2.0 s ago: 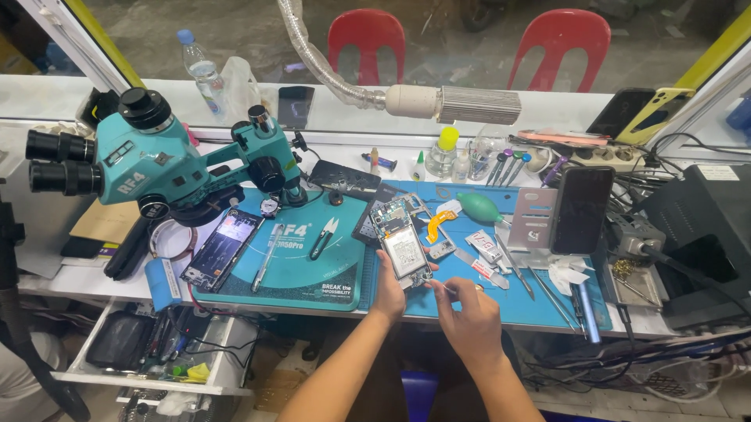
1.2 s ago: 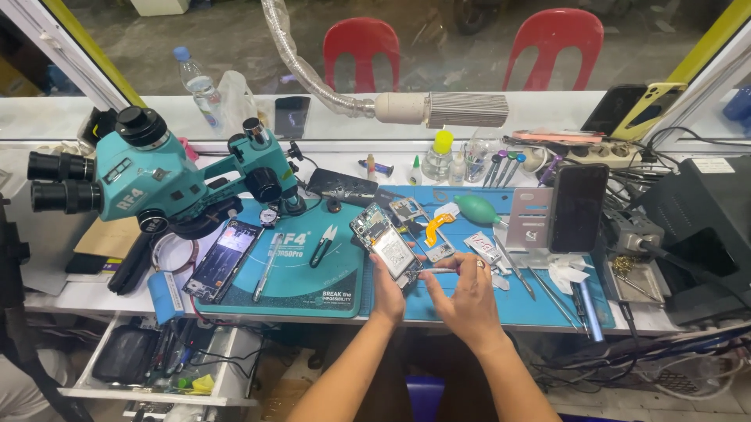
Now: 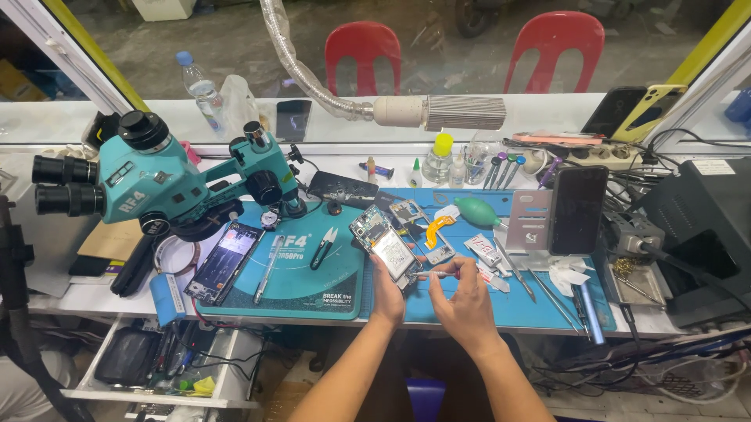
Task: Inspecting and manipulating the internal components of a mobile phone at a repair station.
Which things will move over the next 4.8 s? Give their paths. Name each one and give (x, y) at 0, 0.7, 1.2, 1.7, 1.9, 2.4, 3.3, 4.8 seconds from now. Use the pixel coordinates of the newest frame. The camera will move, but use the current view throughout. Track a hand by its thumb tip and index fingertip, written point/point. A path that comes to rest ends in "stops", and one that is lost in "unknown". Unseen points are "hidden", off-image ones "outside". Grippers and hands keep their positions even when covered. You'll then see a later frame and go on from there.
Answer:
slim pointed metal pry tool: (437, 273) (435, 274) (433, 270) (433, 270) (434, 270) (453, 268) (434, 269) (443, 268)
left hand: (371, 256)/(407, 242) (377, 256)/(408, 241) (384, 253)/(404, 235) (387, 250)/(402, 235) stops
right hand: (432, 280)/(445, 275) (425, 271)/(440, 272) (435, 281)/(440, 270) (428, 276)/(442, 268) (431, 270)/(446, 269) (455, 267)/(467, 268) (427, 276)/(426, 279) (421, 286)/(435, 269)

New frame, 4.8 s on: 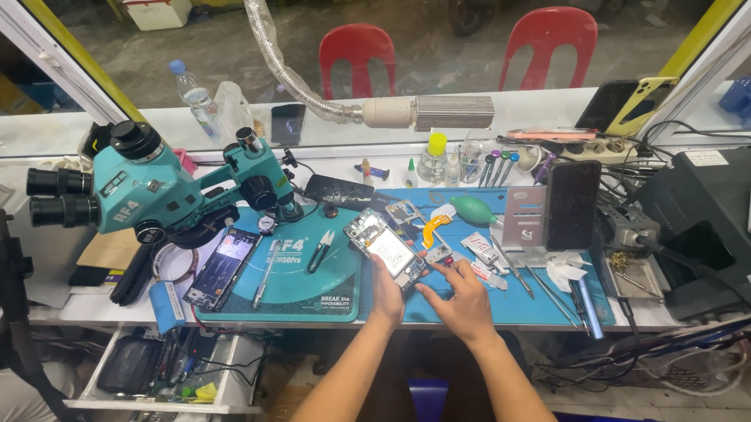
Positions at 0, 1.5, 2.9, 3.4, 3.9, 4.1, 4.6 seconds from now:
opened phone chassis with battery: (386, 250) (394, 249) (417, 257) (416, 256) (404, 249) (402, 247) (417, 257)
slim pointed metal pry tool: (439, 267) (492, 283) (504, 298) stops
small charging circuit board: (412, 274) (419, 278) hidden hidden (426, 279) (423, 277) (429, 289)
phone motherboard: (366, 227) (378, 224) (411, 230) (411, 230) (393, 224) (390, 222) (410, 228)
left hand: (379, 249)/(392, 234) (419, 262)/(408, 241) (449, 283)/(436, 265) (450, 282)/(437, 266) (429, 261)/(416, 248) (422, 258)/(413, 247) (446, 273)/(436, 260)
right hand: (418, 286)/(431, 268) (503, 295)/(493, 279) (433, 232)/(438, 225) (433, 232)/(435, 227) (438, 240)/(441, 227) (441, 253)/(440, 241) (430, 238)/(437, 223)

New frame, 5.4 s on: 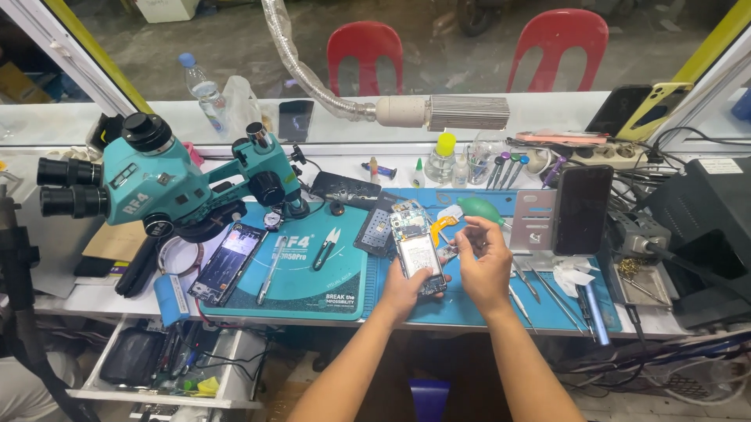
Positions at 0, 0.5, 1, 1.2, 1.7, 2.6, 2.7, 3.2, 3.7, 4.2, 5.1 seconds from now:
opened phone chassis with battery: (417, 252) (413, 251) (405, 248) (400, 247) (402, 245) (402, 247) (402, 245) (402, 246) (409, 247) (409, 248) (414, 255)
small charging circuit board: (432, 286) (431, 283) (425, 278) (422, 274) (424, 272) (425, 274) (445, 268) (461, 298) stops
phone motherboard: (408, 224) (404, 222) (392, 222) (385, 223) (387, 221) (388, 222) (387, 220) (388, 221) (397, 219) (399, 220) (408, 224)
left hand: (437, 271)/(429, 256) (432, 267)/(425, 252) (431, 258)/(418, 246) (420, 255)/(409, 242) (421, 251)/(413, 239) (414, 245)/(412, 237) (414, 244)/(410, 236) (413, 247)/(409, 236) (403, 244)/(421, 235) (390, 244)/(421, 235) (385, 245)/(431, 241)
right hand: (462, 235)/(466, 221) (476, 247)/(485, 234) (476, 246)/(483, 234) (464, 246)/(467, 228) (446, 263)/(447, 250) (442, 271)/(432, 264) (454, 273)/(449, 265) (469, 302)/(463, 292) (481, 292)/(483, 273) (478, 297)/(476, 283) (479, 294)/(475, 283)

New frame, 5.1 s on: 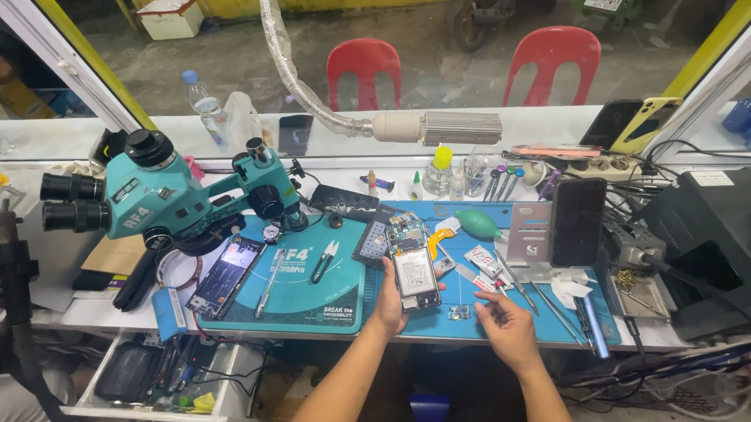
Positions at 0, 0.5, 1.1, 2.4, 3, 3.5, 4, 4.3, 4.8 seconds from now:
phone motherboard: (406, 238) (422, 245) (424, 246) (469, 282) (465, 295) (455, 294) stops
left hand: (383, 258)/(428, 255) (436, 278)/(439, 275) (440, 281)/(443, 276) (431, 275)/(436, 268) (389, 258)/(420, 260) (385, 258)/(425, 262) (380, 261)/(424, 254) stops
right hand: (477, 308)/(473, 296) (460, 255)/(463, 234) (452, 250)/(458, 230) (486, 288)/(497, 271) (477, 293)/(484, 278) (470, 292)/(480, 276) (478, 293)/(477, 280) (480, 295)/(473, 287) (492, 295)/(487, 291)

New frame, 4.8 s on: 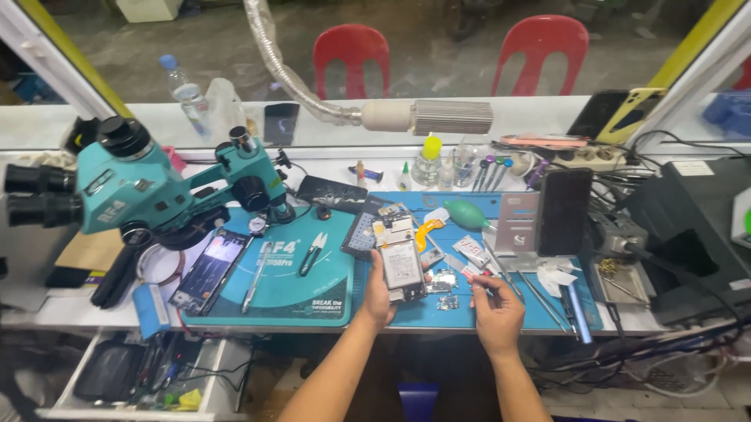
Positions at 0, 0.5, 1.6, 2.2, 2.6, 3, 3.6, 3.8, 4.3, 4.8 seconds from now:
opened phone chassis with battery: (399, 260) (393, 256) (408, 256) (414, 258) stops
long metal spatula tool: (543, 301) (537, 294) (529, 296) (495, 332) (486, 333) (432, 295) (426, 280) (424, 281) (426, 287) (457, 276)
left hand: (372, 251)/(411, 244) (367, 251)/(400, 236) (413, 273)/(389, 233) (349, 259)/(401, 240) (344, 249)/(389, 247) (376, 249)/(391, 250) (385, 254)/(396, 249) stops
right hand: (478, 284)/(473, 280) (545, 304)/(546, 288) (512, 296)/(521, 290) (473, 321)/(490, 317) (464, 324)/(479, 320) (415, 293)/(421, 285) (410, 284)/(418, 273) (407, 284)/(415, 275) (410, 286)/(418, 276) (460, 276)/(453, 265)

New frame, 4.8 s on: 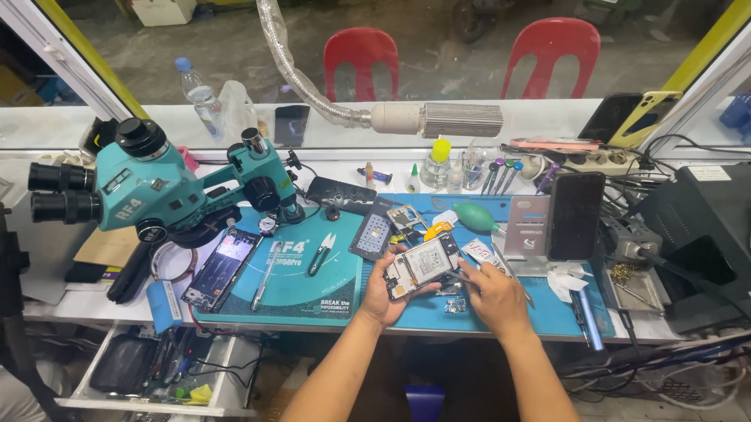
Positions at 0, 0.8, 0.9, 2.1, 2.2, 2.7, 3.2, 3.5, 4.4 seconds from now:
long metal spatula tool: (465, 279) (476, 285) (477, 285) (440, 283) (439, 282) (436, 283) (428, 294) (428, 298) (428, 309)
right hand: (468, 279)/(461, 268) (478, 287)/(473, 285) (481, 294)/(475, 291) (426, 286)/(427, 273) (424, 286)/(424, 273) (420, 282)/(422, 272) (417, 288)/(417, 280) (419, 291)/(416, 284) (416, 295)/(418, 287)

